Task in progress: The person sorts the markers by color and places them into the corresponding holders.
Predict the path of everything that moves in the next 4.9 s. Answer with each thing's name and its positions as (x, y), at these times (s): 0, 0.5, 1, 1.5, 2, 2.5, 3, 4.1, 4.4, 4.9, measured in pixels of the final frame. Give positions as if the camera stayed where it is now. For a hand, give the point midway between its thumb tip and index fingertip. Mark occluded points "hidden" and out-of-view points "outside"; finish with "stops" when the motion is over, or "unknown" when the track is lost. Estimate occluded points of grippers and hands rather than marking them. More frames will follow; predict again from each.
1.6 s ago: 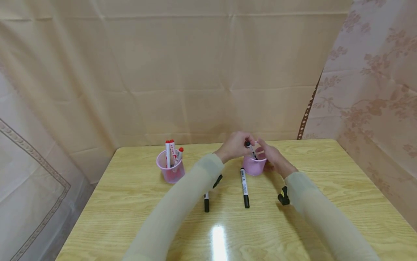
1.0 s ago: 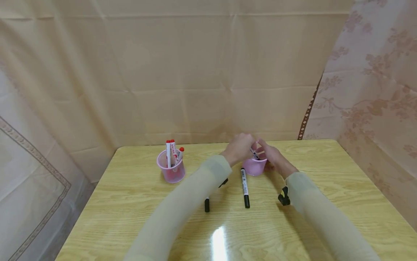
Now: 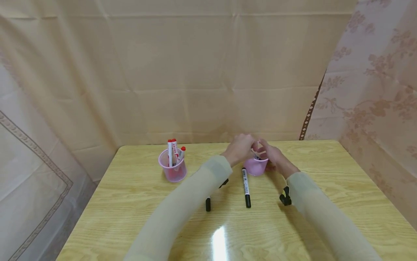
left hand: (255, 152) (256, 154) (257, 150) (243, 149) (227, 160) (216, 164) (208, 178) (211, 185) stops

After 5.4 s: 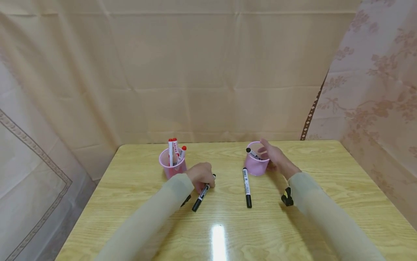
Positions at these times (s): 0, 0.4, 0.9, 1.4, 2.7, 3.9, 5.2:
black-capped white marker: (204, 192) (203, 192) (208, 187) (215, 173) (234, 159) (248, 136) (256, 137)
left hand: (211, 184) (211, 182) (214, 177) (225, 162) (238, 148) (247, 121) (255, 123)

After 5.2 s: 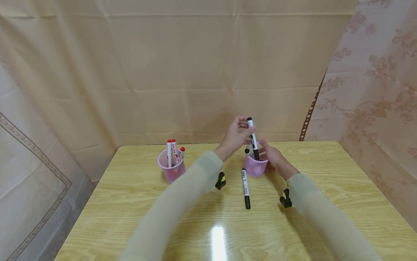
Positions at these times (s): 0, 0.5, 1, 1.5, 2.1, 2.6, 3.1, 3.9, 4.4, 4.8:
black-capped white marker: (253, 138) (254, 141) (255, 143) (258, 146) (257, 148) (259, 154) (259, 156) (259, 156) (258, 158) (260, 160)
left hand: (253, 124) (254, 127) (256, 129) (260, 133) (260, 137) (261, 144) (262, 147) (264, 149) (262, 154) (266, 159)

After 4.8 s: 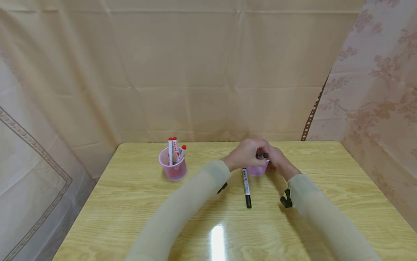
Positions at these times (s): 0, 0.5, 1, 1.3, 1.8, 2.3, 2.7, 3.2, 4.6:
left hand: (268, 158) (269, 159) (268, 160) (268, 159) (267, 153) (256, 147) (244, 149) (242, 164) (244, 179)

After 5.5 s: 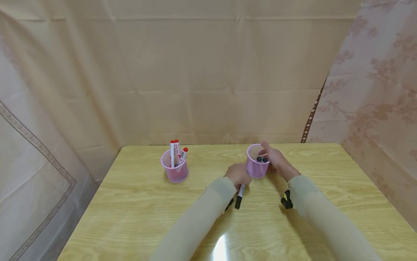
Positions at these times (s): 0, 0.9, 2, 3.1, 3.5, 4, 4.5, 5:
black-capped white marker: (242, 191) (241, 190) (240, 190) (244, 156) (249, 147) (251, 138) (252, 139) (254, 140)
left hand: (246, 180) (246, 181) (244, 182) (250, 149) (252, 139) (251, 125) (253, 126) (256, 127)

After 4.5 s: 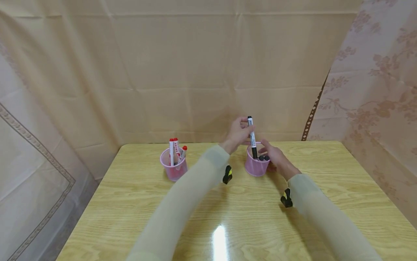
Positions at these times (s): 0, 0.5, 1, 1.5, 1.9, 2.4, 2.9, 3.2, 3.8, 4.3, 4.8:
black-capped white marker: (252, 137) (255, 138) (254, 141) (256, 144) (255, 143) (256, 148) (256, 152) stops
left hand: (254, 124) (256, 125) (256, 128) (259, 132) (257, 131) (263, 136) (262, 143) (262, 142) (255, 139) stops

